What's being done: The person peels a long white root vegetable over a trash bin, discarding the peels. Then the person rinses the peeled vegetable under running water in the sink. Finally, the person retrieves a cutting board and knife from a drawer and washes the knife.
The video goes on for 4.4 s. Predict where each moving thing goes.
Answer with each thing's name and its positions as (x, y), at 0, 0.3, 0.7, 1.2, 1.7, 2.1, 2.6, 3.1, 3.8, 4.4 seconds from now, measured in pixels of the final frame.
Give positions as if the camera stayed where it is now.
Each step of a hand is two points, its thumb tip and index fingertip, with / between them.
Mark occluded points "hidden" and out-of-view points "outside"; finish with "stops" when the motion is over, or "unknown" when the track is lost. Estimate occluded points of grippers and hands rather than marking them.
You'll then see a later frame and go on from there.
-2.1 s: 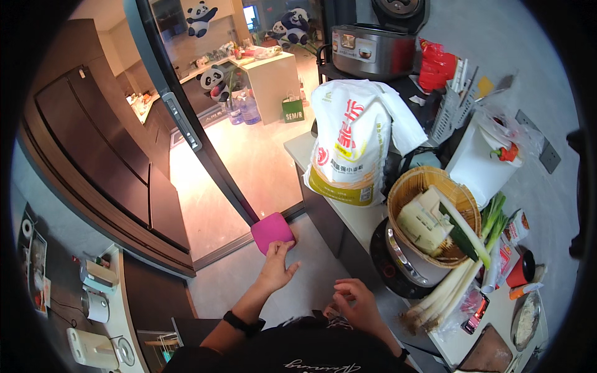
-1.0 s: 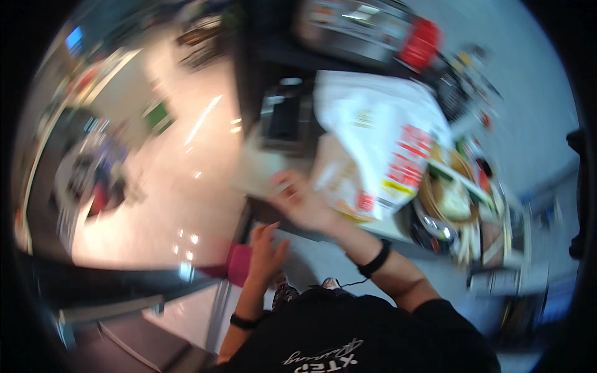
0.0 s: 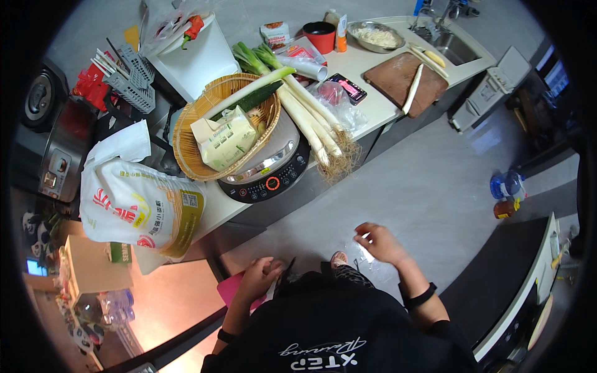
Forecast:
bunch of long green onions: (306, 112) (306, 112) (306, 112) (300, 98) (306, 90) (307, 98) (305, 99) (299, 87) (293, 84) (297, 77)
wicker basket of vegetables: (227, 126) (227, 126) (227, 126) (227, 126) (227, 126) (227, 126) (227, 126) (225, 136) (203, 237) (241, 123)
left hand: (278, 271)/(270, 258) (287, 265)/(278, 253) (304, 231)/(294, 225) (306, 238)/(293, 236) (349, 235)/(336, 239) (354, 225)/(341, 228) (250, 185)/(249, 189) (241, 181)/(242, 179) (255, 316)/(250, 312) (243, 181)/(241, 180)
right hand: (356, 238)/(357, 232) (380, 187)/(379, 184) (357, 128)/(354, 134) (312, 127)/(307, 137) (333, 109)/(322, 120) (330, 108)/(322, 119) (344, 107)/(341, 94) (344, 135)/(335, 121) (339, 147)/(327, 135) (345, 149)/(335, 140)

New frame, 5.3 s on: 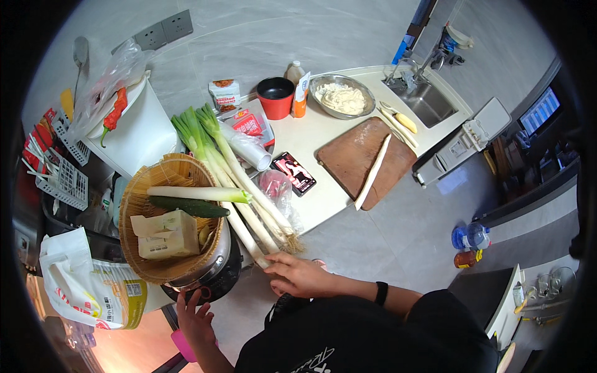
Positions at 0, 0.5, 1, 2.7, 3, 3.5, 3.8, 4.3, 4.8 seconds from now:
bunch of long green onions: (238, 191) (250, 193) (260, 223) stops
cleaver with black handle: hidden hidden hidden hidden hidden hidden (148, 206) (129, 226) (139, 290)
left hand: (178, 297)/(182, 291) (213, 322)/(214, 314) (281, 292)/(275, 282) (184, 368)/(188, 365) (162, 344)/(166, 341) (170, 351)/(174, 350) (169, 347)/(172, 345) (164, 337)/(168, 335) (189, 337)/(194, 335)
right hand: (275, 285)/(268, 271) (300, 291)/(291, 282) (355, 287)/(343, 279) (141, 235)/(145, 233) (150, 234)/(151, 229) (154, 233)/(151, 223) (151, 233)/(150, 226) (142, 253)/(134, 241) (177, 315)/(163, 306)

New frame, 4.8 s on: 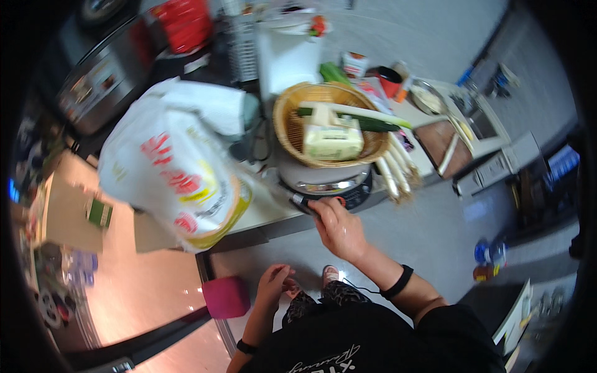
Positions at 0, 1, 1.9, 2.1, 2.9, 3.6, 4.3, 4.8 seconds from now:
cleaver with black handle: (278, 186) (493, 199) (502, 144) (496, 130) (477, 107) (470, 101) (471, 113) (473, 114)
left hand: (287, 268)/(289, 268) (487, 226)/(484, 221) (503, 156)/(503, 154) (498, 142)/(497, 139) (482, 117)/(480, 115) (475, 110)/(475, 113) (478, 127)/(475, 128) (479, 130)/(476, 129)
right hand: (320, 220)/(313, 203) (492, 232)/(492, 230) (503, 172)/(502, 171) (505, 155)/(503, 155) (479, 110)/(478, 106) (474, 111)/(471, 113) (476, 118)/(474, 109) (475, 117)/(473, 109)

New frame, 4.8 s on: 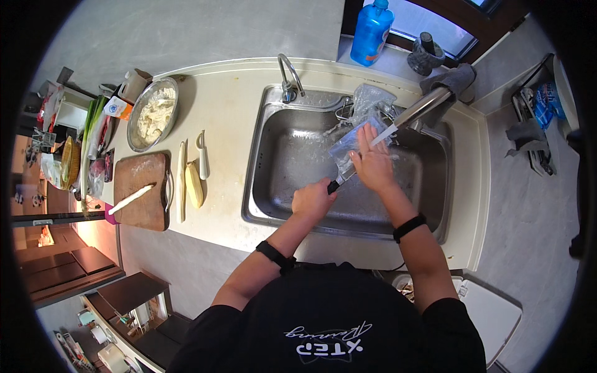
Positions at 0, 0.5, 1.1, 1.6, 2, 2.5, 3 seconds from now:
cleaver with black handle: (353, 147) (347, 162) (343, 168) (350, 172) (356, 175) (348, 155) (351, 166)
gray dishcloth: (372, 101) (372, 101) (371, 108) (366, 150) (379, 156) (404, 154) (361, 151)
left hand: (333, 195)/(326, 188) (330, 205)/(321, 198) (327, 209)/(319, 204) (339, 208)/(331, 203) (333, 213)/(327, 207) (326, 201)/(318, 195) (339, 204)/(332, 198)
right hand: (347, 158)/(358, 134) (354, 151)/(362, 130) (381, 115)/(382, 102) (359, 161)/(359, 148) (372, 148)/(376, 141) (402, 150)/(405, 144) (351, 160)/(355, 152)

